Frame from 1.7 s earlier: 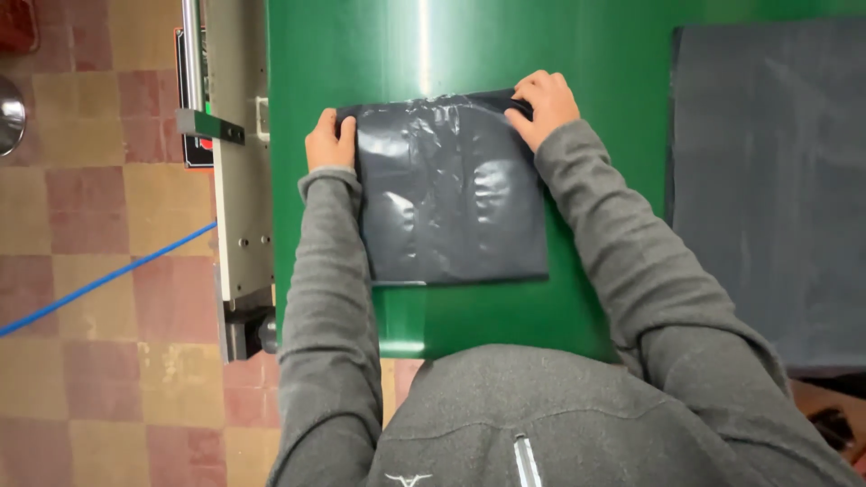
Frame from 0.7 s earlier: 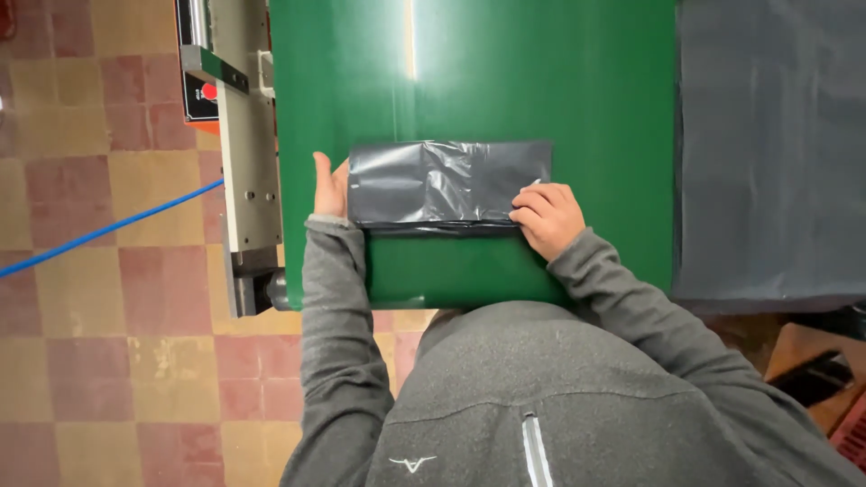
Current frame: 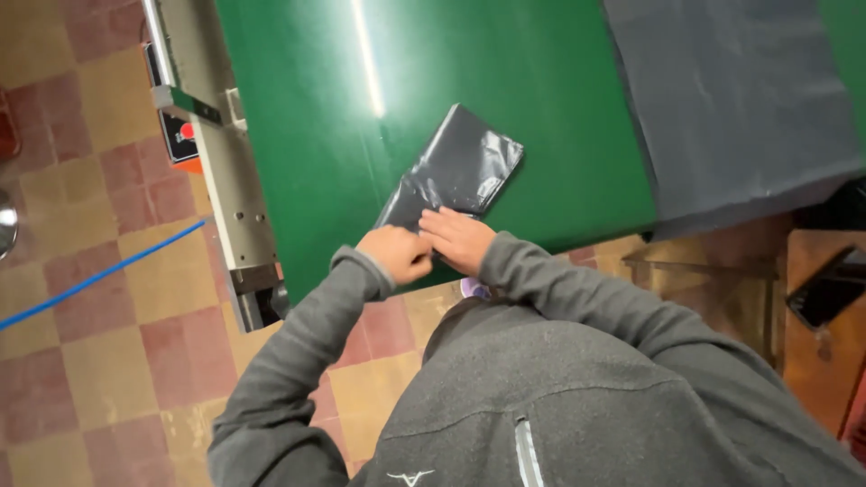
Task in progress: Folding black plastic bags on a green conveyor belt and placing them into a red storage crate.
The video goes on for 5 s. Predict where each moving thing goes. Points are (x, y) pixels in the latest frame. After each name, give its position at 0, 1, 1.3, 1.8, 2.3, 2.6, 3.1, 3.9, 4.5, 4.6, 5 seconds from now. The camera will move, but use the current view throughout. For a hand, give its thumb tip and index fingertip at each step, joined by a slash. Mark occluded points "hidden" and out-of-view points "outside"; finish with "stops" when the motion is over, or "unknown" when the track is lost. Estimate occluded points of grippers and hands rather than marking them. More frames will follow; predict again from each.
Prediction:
black plastic bag: (447, 180) (470, 156) (470, 156) (470, 156) (470, 156) (470, 156) (470, 156) (470, 156) (470, 156) (470, 156) hidden
black plastic bag: (731, 88) (731, 88) (752, 48) outside outside outside outside (713, 50) (762, 50) (702, 82) (511, 139)
left hand: (417, 252)/(411, 250) (648, 243)/(687, 218) (719, 202)/(755, 181) outside outside outside (623, 5)/outside (667, 25)/(662, 69) (711, 82)/(704, 68) (657, 111)/(647, 96) (484, 137)/(462, 132)
right hand: (442, 249)/(420, 229) (695, 234)/(688, 216) (785, 220)/(787, 188) outside outside outside (799, 14)/outside (728, 99)/(717, 89) (758, 77)/(766, 53) (699, 91)/(702, 65) (528, 150)/(533, 121)

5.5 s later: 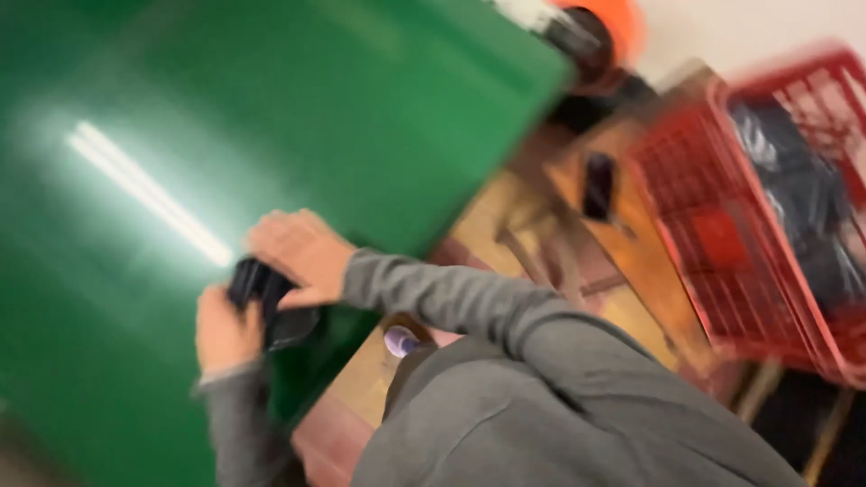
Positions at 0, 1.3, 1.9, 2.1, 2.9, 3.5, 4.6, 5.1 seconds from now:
black plastic bag: (271, 298) (785, 252) hidden hidden hidden hidden hidden hidden
black plastic bag: hidden hidden hidden hidden outside (226, 225) (236, 241) (257, 260)
left hand: (251, 299)/(229, 283) (522, 277)/(515, 254) (478, 291)/(467, 274) (452, 296)/(440, 281) (330, 333)/(283, 316) (311, 374)/(271, 349) (60, 255)/(18, 258) (75, 335)/(151, 270)
right hand: (282, 302)/(253, 242) (747, 211)/(770, 209) (709, 188)/(702, 168) (733, 176)/(747, 152) (355, 306)/(335, 289) (398, 287)/(358, 261) (207, 146)/(190, 117) (292, 232)/(273, 233)

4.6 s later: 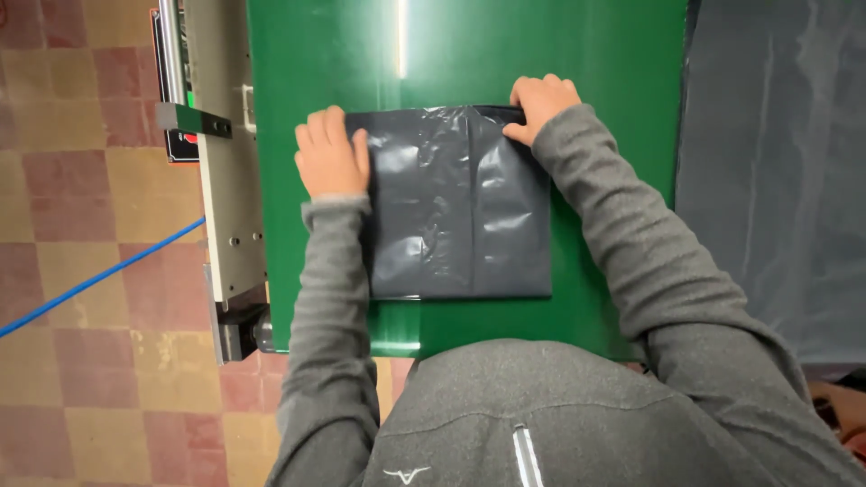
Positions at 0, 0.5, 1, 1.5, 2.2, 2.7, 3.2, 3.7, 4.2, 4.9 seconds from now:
black plastic bag: (453, 203) (460, 234) (466, 246) (480, 247) (468, 249) (444, 245) stops
black plastic bag: (778, 169) (778, 169) (778, 169) (778, 169) (778, 169) (751, 222) (728, 181) (668, 137) (687, 138) (718, 180)
left hand: (375, 139)/(354, 121) (324, 187)/(393, 180) (408, 300)/(395, 275) (447, 322)/(443, 311) (460, 243)/(429, 233) (668, 352)/(696, 338) (649, 187)/(648, 181) (588, 71)/(574, 67) (561, 103)/(601, 107) (623, 234)/(623, 225)
right hand: (508, 133)/(517, 107) (531, 253)/(524, 247) (535, 280)/(529, 274) (460, 323)/(448, 308) (529, 320)/(512, 313) (690, 361)/(691, 336) (836, 197)/(856, 166) (732, 63)/(752, 24) (772, 101)/(777, 89) (705, 243)/(698, 212)

